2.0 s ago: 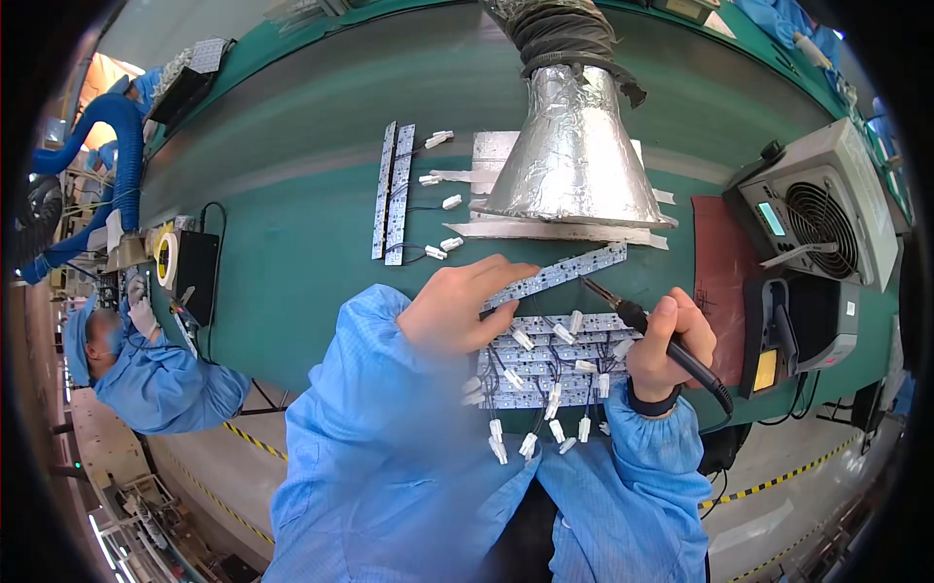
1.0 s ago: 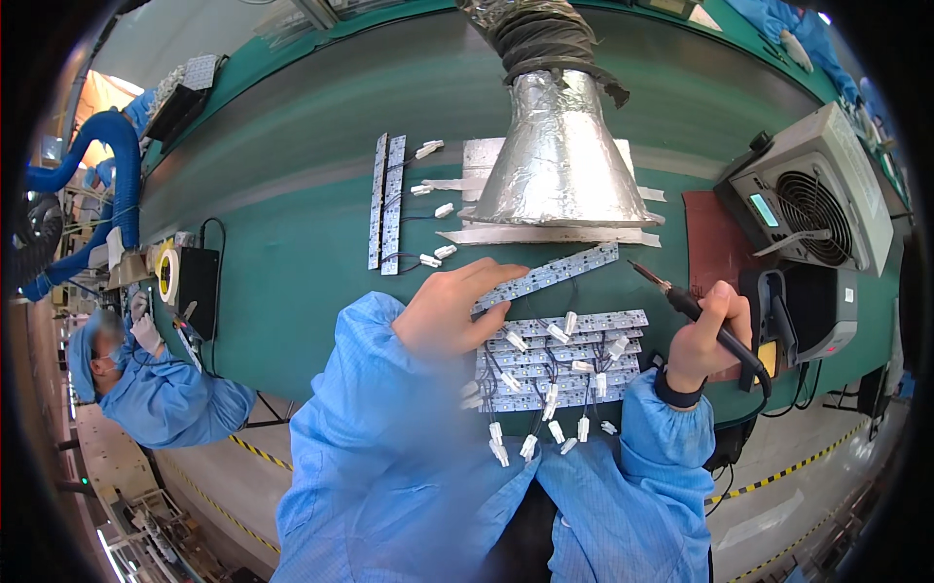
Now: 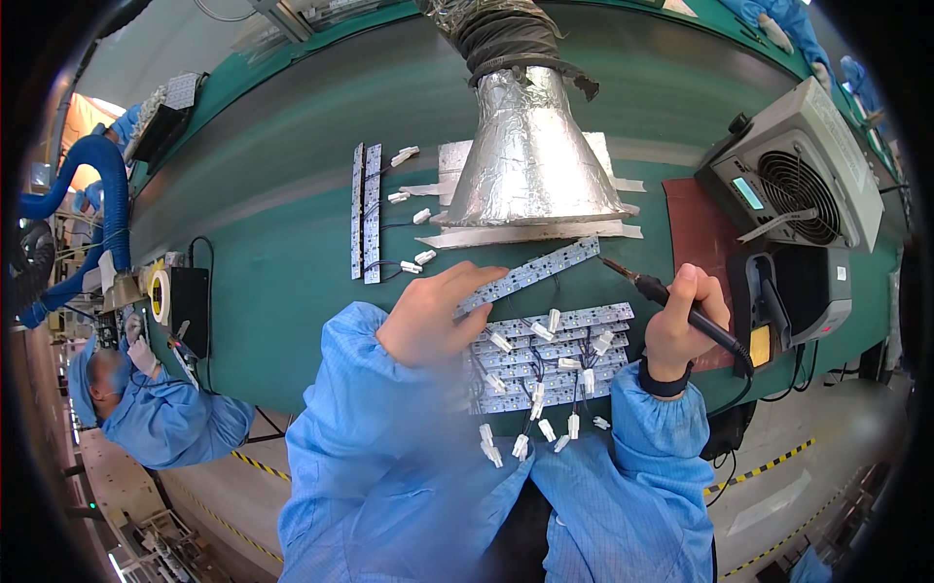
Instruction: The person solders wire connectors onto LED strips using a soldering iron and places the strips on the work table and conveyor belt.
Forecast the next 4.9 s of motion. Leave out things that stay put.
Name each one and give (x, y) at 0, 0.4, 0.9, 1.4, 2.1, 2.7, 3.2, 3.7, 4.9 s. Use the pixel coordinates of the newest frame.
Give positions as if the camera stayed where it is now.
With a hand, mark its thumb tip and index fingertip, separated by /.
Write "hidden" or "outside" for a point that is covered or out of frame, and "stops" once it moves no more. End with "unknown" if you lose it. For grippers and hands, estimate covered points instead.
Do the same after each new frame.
black soldering iron: (679, 303) (680, 303) (680, 303) (679, 300) (676, 299) (691, 297) (704, 295) (704, 293) (582, 358)

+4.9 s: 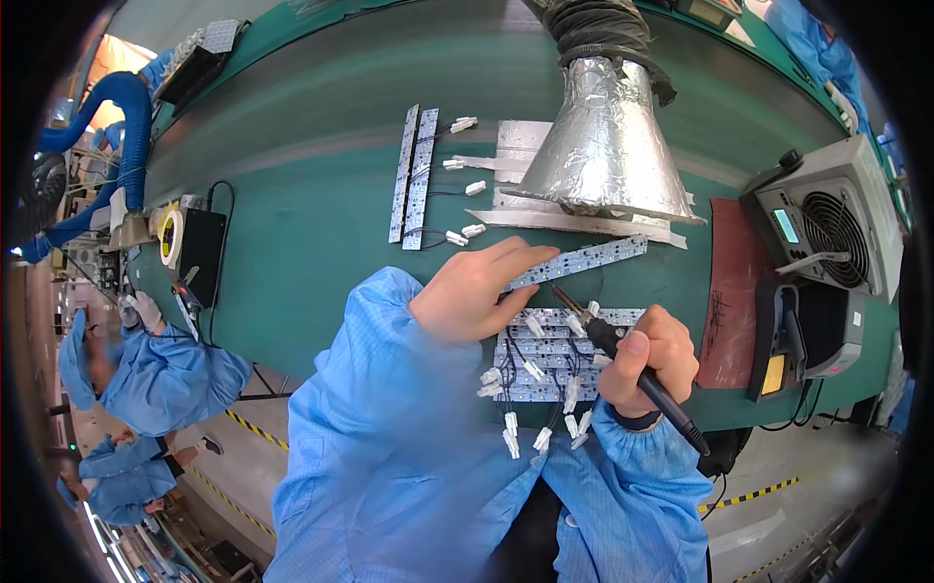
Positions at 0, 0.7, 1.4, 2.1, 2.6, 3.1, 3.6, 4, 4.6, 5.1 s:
black soldering iron: (626, 357) hidden hidden (726, 367) (719, 376) (718, 376) (717, 376) (725, 370) (735, 371) (764, 386)
LED strip with wire connectors: (575, 262) (576, 262) (576, 262) (539, 267) (362, 153) (391, 169) stops
LED strip with wire connectors: (572, 316) (572, 316) (572, 316) (572, 316) (572, 316) (572, 316) (572, 316) (572, 316) (587, 309) (577, 278)
left hand: (529, 291)/(553, 254) (528, 292)/(555, 254) (529, 292)/(553, 255) (493, 297)/(508, 257) (344, 212)/(344, 193) (401, 210)/(381, 186) (395, 205)/(374, 181) (536, 331)/(538, 297) (547, 324)/(547, 301) (528, 295)/(545, 276)

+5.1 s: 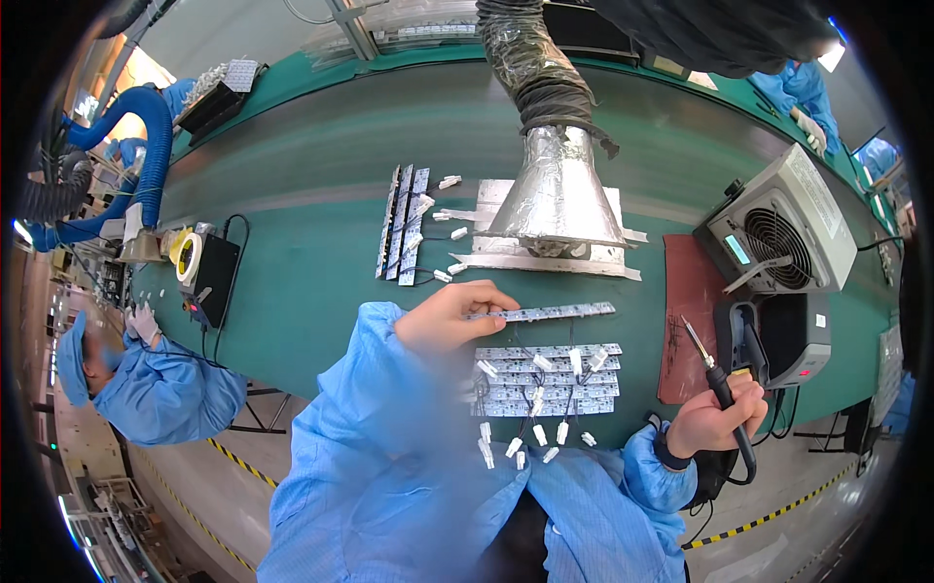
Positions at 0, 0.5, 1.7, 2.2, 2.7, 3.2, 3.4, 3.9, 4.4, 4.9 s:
black soldering iron: (722, 391) (623, 362) (578, 354) (578, 353) (589, 355) (630, 338) stops
LED strip with wire connectors: (544, 312) (543, 287) stops
left hand: (501, 325)/(516, 310) (514, 317)/(523, 286) stops
right hand: (757, 389)/(733, 410) (636, 336)/(634, 358) (574, 326)/(591, 352) (574, 325)/(590, 351) (590, 322)/(601, 350) (635, 304)/(630, 335) stops

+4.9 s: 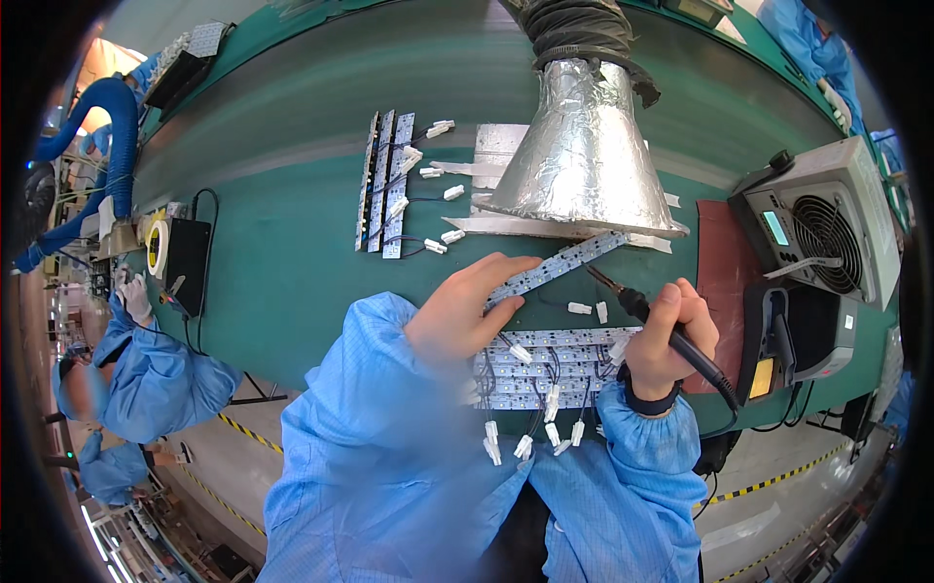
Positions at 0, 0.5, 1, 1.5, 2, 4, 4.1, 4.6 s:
black soldering iron: (658, 325) (695, 322) (672, 322) (667, 320) (666, 319) (697, 316) stops
LED strip with wire connectors: (556, 265) (536, 268) (519, 267) (519, 267) (518, 268) (354, 180) stops
left hand: (517, 303)/(535, 261) (494, 305)/(511, 262) (476, 299)/(491, 263) (475, 298)/(491, 263) (475, 298)/(491, 263) (353, 204)/(344, 186) (359, 210)/(352, 189) (446, 289)/(443, 261)
right hand: (669, 285)/(662, 317) (712, 287)/(697, 316) (684, 283)/(678, 316) (674, 278)/(670, 314) (674, 278)/(668, 312) (718, 279)/(697, 307) stops

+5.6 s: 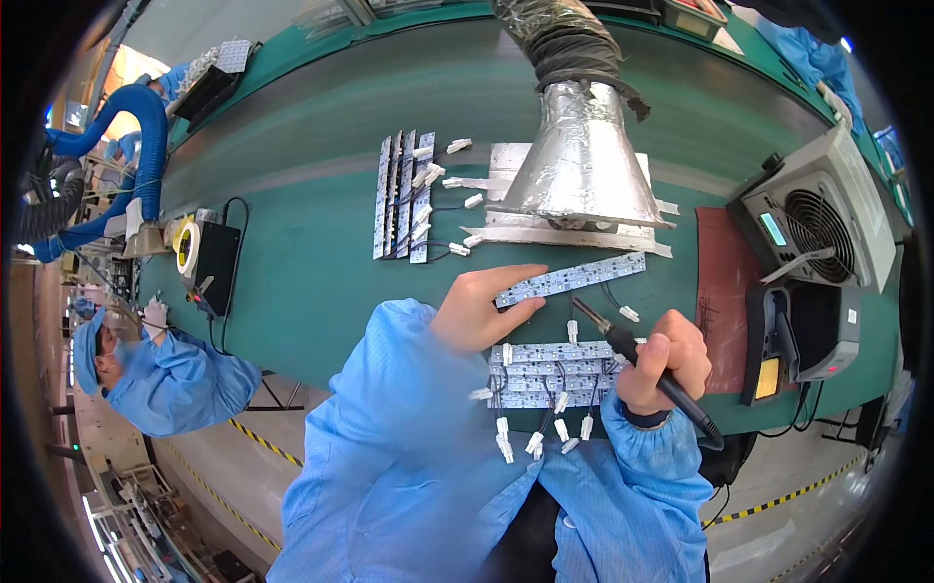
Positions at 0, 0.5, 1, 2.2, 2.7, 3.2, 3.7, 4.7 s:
black soldering iron: (642, 363) (629, 363) (624, 359) (624, 357) (666, 349) (670, 349) (674, 348) (670, 340)
right hand: (657, 332)/(655, 358) (634, 336)/(639, 359) (629, 329)/(636, 355) (626, 326)/(638, 354) (682, 323)/(674, 343) (685, 315)/(680, 342) (694, 315)/(684, 342) (682, 305)/(674, 336)

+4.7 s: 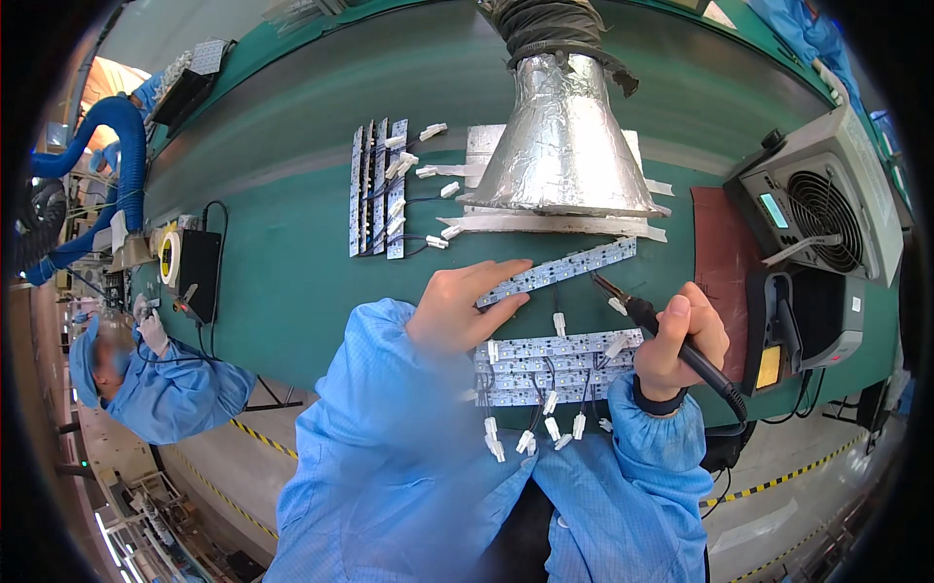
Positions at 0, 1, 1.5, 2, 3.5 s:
right hand: (678, 296)/(670, 328) (669, 289)/(662, 318) (668, 287)/(664, 318) (677, 290)/(670, 322) (697, 300)/(683, 326)

